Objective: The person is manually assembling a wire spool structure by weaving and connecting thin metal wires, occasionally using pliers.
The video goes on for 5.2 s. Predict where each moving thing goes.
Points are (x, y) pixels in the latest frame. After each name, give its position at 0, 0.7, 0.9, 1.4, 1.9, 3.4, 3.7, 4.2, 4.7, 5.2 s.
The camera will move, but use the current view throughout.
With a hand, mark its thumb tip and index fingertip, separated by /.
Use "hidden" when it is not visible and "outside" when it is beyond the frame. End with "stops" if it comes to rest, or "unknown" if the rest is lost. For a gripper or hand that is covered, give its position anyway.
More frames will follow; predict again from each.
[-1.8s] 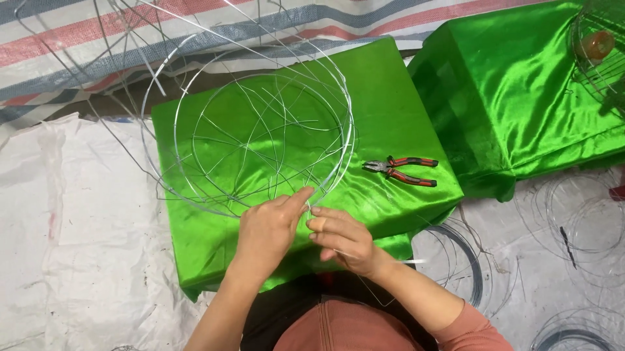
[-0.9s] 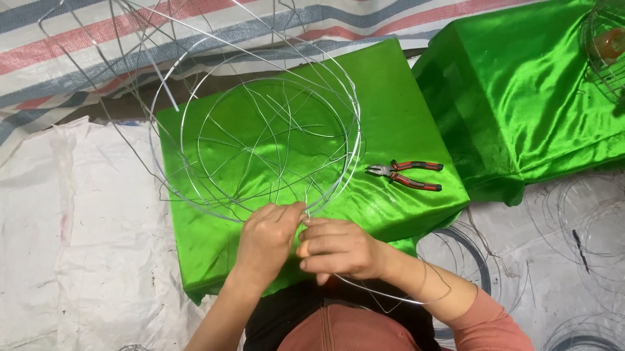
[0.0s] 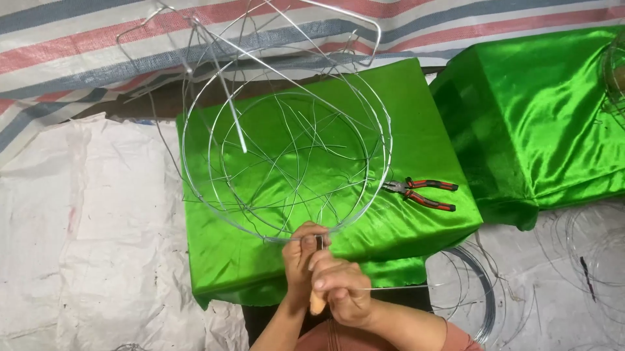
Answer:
red and black pliers: (415, 191) (415, 191) (415, 191) (415, 191) (414, 191) (326, 281) (330, 280) stops
left hand: (312, 236)/(326, 235) (312, 229)/(313, 251) (317, 230)/(320, 249) (312, 235)/(326, 227) (302, 265)/(298, 246) (317, 225)/(316, 227) (318, 225)/(313, 231) (315, 221)/(314, 224) (319, 222)/(319, 226) (319, 221)/(315, 229)
right hand: (338, 293)/(315, 287) (292, 184)/(276, 189) (298, 168)/(279, 172) (397, 205)/(395, 198) (414, 206)/(424, 201) (342, 324)/(317, 298) (349, 322)/(333, 306) (348, 319)/(316, 285) (351, 326)/(326, 299) (350, 323)/(332, 301)

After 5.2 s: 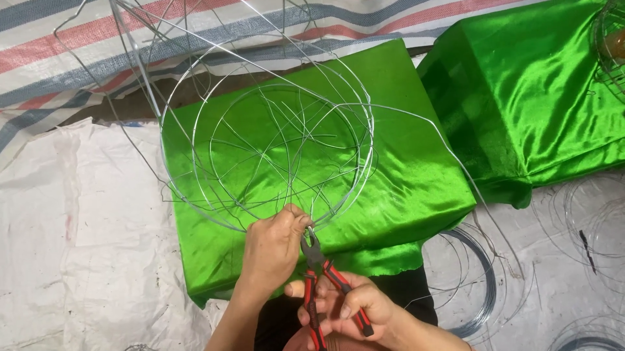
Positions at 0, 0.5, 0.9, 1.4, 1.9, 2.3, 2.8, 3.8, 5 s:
red and black pliers: (320, 273) (320, 279) (335, 283) (353, 214) (351, 223) (349, 215) (353, 210) (351, 212) (443, 182)
left hand: (305, 217)/(303, 224) (307, 216)/(303, 226) (304, 214)/(308, 216) (301, 215)/(309, 206) (305, 215)/(305, 226) (306, 214)/(308, 218) (301, 206)/(301, 221) (310, 218)/(308, 225) (312, 208)/(311, 198)
right hand: (343, 318)/(324, 297) (332, 321)/(327, 301) (355, 326)/(337, 310) (372, 225)/(356, 207) (357, 229)/(337, 202) (352, 220)/(342, 194) (370, 223)/(358, 203) (357, 224)/(359, 209) (437, 204)/(443, 190)

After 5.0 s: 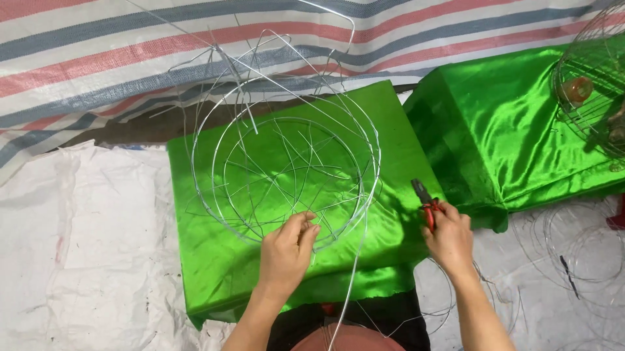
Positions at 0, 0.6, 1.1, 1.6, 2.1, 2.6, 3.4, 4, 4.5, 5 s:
red and black pliers: (430, 208) (408, 210) stops
left hand: (315, 228)/(313, 219) (310, 224)/(316, 212) (308, 236)/(321, 231) (305, 224)/(283, 193) (253, 131)/(270, 118) (248, 73)/(277, 95) (230, 22)/(249, 60) (218, 33)/(243, 58) (167, 267)/(119, 208) (299, 255)/(306, 241)
right hand: (425, 228)/(430, 215) (403, 228)/(399, 209) (303, 148)/(292, 148) (297, 138)/(281, 141) (278, 163)/(263, 163) (278, 193)/(264, 193) (264, 237)/(252, 235) (267, 207)/(248, 198) (276, 187)/(263, 192) (272, 185)/(265, 183)

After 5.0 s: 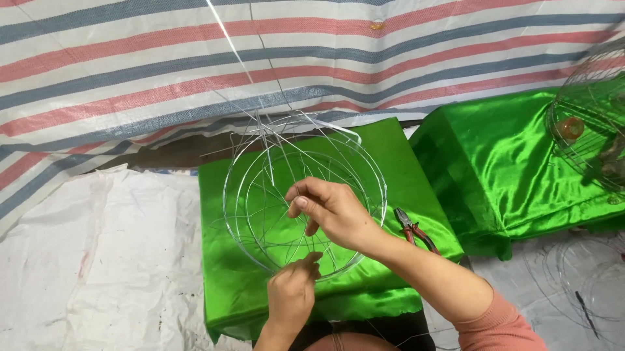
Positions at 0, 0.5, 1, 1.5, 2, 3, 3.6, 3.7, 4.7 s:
left hand: (314, 267)/(320, 254) (304, 257)/(315, 233) (309, 254)/(321, 246) (270, 300)/(274, 287) (307, 304)/(305, 286) (312, 284)/(303, 286) (271, 295)/(268, 287) (265, 302)/(263, 290) (301, 293)/(305, 291)
right hand: (295, 202)/(289, 200) (295, 198)/(288, 192) (300, 206)/(297, 193) (358, 237)/(353, 223) (337, 280)/(334, 273) (347, 297)/(345, 288) (365, 286)/(363, 276) (365, 286)/(363, 276) (320, 273)/(319, 272)

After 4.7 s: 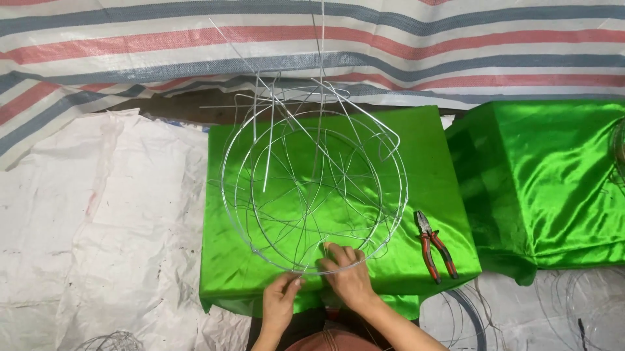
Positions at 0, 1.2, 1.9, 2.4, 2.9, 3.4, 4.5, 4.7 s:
round wire cage frame: (313, 183) (312, 181) (319, 176) (327, 167) (322, 173) (316, 167) (312, 169) (311, 170)
left hand: (300, 281)/(304, 279) (312, 274)/(310, 273) (316, 271)/(312, 261) (321, 267)/(317, 265) (322, 267)/(318, 266) (317, 270)/(319, 269) (296, 285)/(300, 289) (302, 284)/(306, 285)
right hand: (323, 264)/(323, 263) (322, 264)/(318, 251) (326, 251)/(323, 245) (328, 244)/(328, 242) (321, 254)/(326, 252) (330, 257)/(327, 245) (324, 253)/(325, 256) (326, 255)/(324, 251)

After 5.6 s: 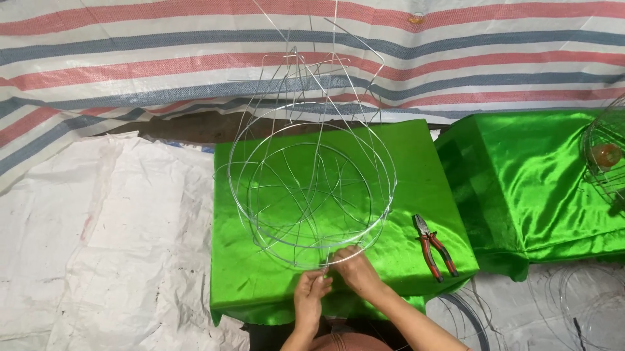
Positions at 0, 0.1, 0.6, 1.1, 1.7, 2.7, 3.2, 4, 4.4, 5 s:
round wire cage frame: (312, 180) (313, 180) (312, 183) (309, 187) (309, 187) (328, 181) (326, 180) (319, 188) (315, 192) (309, 192)
left hand: (322, 278)/(324, 276) (323, 278)/(324, 275) (302, 278)/(298, 272) (271, 281)/(268, 276) (249, 271)/(250, 260) (281, 252)/(287, 252) (278, 253)/(286, 250) (289, 281)/(272, 260) (367, 284)/(364, 260) (366, 261)/(358, 244)
right hand: (333, 259)/(334, 266) (334, 259)/(333, 265) (338, 267)/(329, 256) (351, 286)/(345, 277) (330, 288)/(328, 280) (319, 270)/(310, 264) (314, 268)/(307, 262) (395, 261)/(389, 252) (382, 243)/(375, 234) (355, 265)/(352, 256)

